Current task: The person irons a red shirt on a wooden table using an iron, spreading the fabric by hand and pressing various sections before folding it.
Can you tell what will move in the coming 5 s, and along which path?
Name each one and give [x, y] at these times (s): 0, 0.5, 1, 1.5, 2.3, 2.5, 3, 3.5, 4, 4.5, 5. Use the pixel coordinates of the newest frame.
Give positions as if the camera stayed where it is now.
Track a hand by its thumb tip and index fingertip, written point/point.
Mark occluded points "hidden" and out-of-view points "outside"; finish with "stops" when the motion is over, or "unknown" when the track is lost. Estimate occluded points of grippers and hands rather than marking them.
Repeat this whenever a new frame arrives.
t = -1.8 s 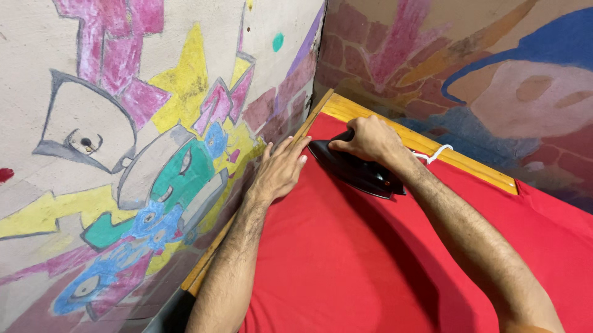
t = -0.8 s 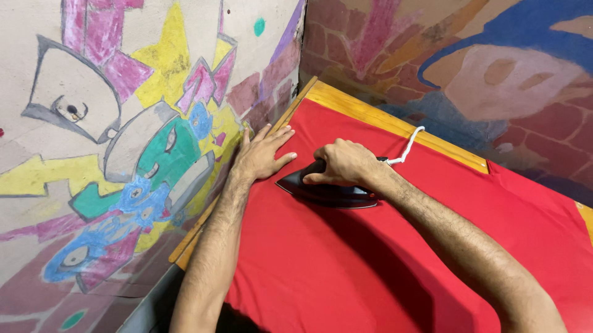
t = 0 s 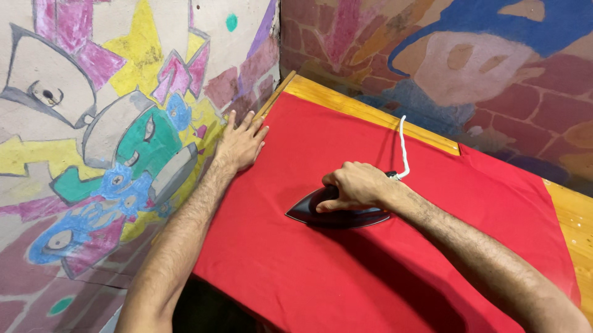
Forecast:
black clothes iron: [338, 209] [368, 198] [382, 171] [378, 153] [356, 131] [361, 133] [399, 147] [436, 164] [437, 201] [456, 238] [478, 263]
left hand: [266, 143]/[268, 124] [313, 174]/[314, 152] [317, 180]/[314, 153] [324, 132]/[323, 110] [325, 134]/[317, 107] [326, 133]/[317, 109] [356, 148]/[355, 124] [371, 159]/[371, 132] [373, 161]/[371, 133] [404, 216]/[415, 187] [406, 218]/[416, 189]
right hand: [318, 211]/[341, 192] [348, 192]/[369, 178] [361, 157]/[383, 146] [358, 136]/[379, 125] [335, 108]/[358, 99] [341, 109]/[364, 102] [382, 120]/[403, 114] [416, 145]/[434, 133] [417, 191]/[432, 176] [438, 238]/[456, 223] [462, 271]/[469, 247]

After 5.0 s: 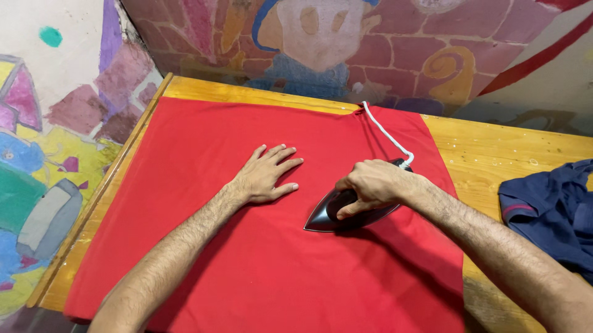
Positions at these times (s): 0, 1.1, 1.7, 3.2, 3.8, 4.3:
black clothes iron: [354, 205] [427, 134] [425, 171] [541, 161] outside outside
left hand: [295, 188]/[299, 158] [361, 138]/[365, 124] [383, 155]/[392, 144] [432, 199]/[437, 183] [497, 184]/[495, 162] [499, 189]/[499, 175]
right hand: [340, 217]/[347, 194] [411, 127]/[428, 110] [405, 174]/[425, 162] [575, 147]/[571, 163] outside [539, 148]/[539, 154]

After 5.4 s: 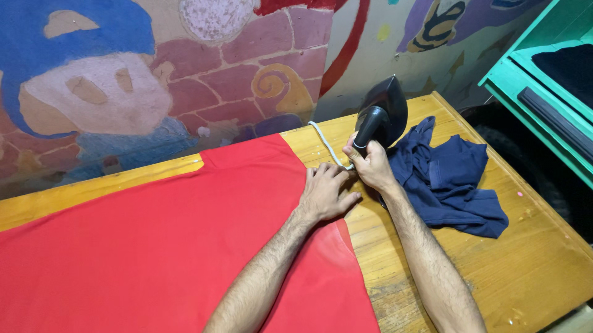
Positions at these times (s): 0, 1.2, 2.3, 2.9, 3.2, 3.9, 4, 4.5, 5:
black clothes iron: [380, 118] [369, 128] stops
red shirt: [171, 273] [171, 273] [172, 279] [170, 292] [167, 298] [155, 306] [154, 306] [157, 303] [155, 301]
left hand: [357, 198]/[351, 177] [351, 196]/[344, 183] [278, 153]/[275, 144] [259, 179]/[259, 158] [267, 174]/[265, 165] [292, 243]/[290, 238] [296, 252]/[295, 245] [304, 221]/[302, 215] [283, 204]/[283, 183]
right hand: [343, 149]/[349, 150] [350, 163]/[364, 166] [307, 186]/[302, 182] [308, 187]/[303, 182] [307, 186]/[303, 180] [307, 183]/[304, 178] [307, 183]/[303, 177] [307, 183]/[298, 169] [311, 182]/[302, 179]

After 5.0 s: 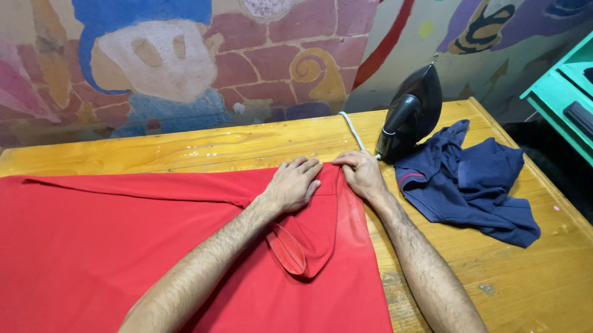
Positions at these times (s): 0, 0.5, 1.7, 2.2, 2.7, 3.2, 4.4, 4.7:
red shirt: [190, 261] [173, 280] [169, 267] [171, 263] [159, 272] [162, 275] [189, 269] [183, 280]
left hand: [317, 183]/[318, 164] [237, 181]/[239, 174] [37, 196]/[29, 191] [28, 178]/[27, 170] outside outside outside [35, 263]/[21, 247]
right hand: [345, 166]/[337, 162] [324, 167]/[318, 159] [104, 188]/[108, 179] [94, 178]/[101, 175] [115, 197]/[98, 190] [129, 213]/[108, 211] [137, 221]/[113, 218] [160, 212]/[138, 188]

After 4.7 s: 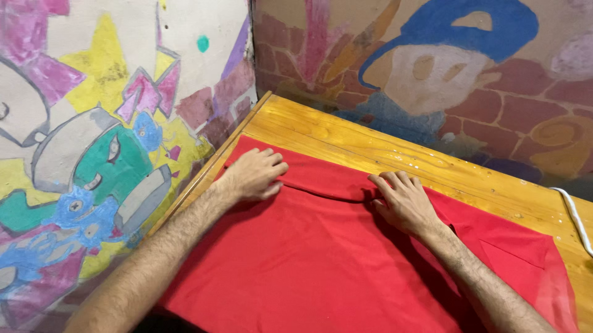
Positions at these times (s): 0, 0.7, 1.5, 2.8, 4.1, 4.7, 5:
red shirt: [343, 264] [342, 273] [344, 278] [349, 280] [370, 271] [362, 278] [367, 284]
left hand: [278, 187]/[278, 171] [334, 199]/[331, 193] [323, 204]/[328, 196] [427, 242]/[431, 228] [465, 256]/[503, 243] [481, 260]/[486, 250] [476, 278]/[486, 264]
right hand: [375, 204]/[373, 176] [443, 225]/[439, 214] [456, 250]/[447, 234] [537, 249]/[537, 238] [566, 249]/[570, 246] outside/[519, 321] outside/[576, 325]

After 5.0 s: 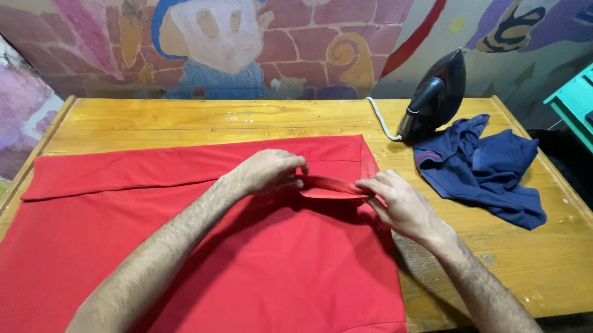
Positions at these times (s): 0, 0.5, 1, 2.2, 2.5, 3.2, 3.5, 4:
red shirt: [208, 240] [207, 245] [212, 243] [205, 229] [205, 212] [215, 214] [224, 211] [224, 211]
left hand: [298, 187]/[301, 172] [293, 214]/[295, 207] [293, 213]/[296, 207] [345, 184]/[339, 152] [348, 200]/[345, 152] [368, 232]/[364, 178] [371, 232]/[366, 182] [339, 178]/[323, 138]
right hand: [369, 200]/[359, 186] [367, 233]/[364, 227] [374, 226]/[373, 219] [354, 138]/[362, 140] [355, 130]/[363, 136] [355, 136]/[366, 136] [358, 137]/[366, 135] [338, 164]/[346, 140]

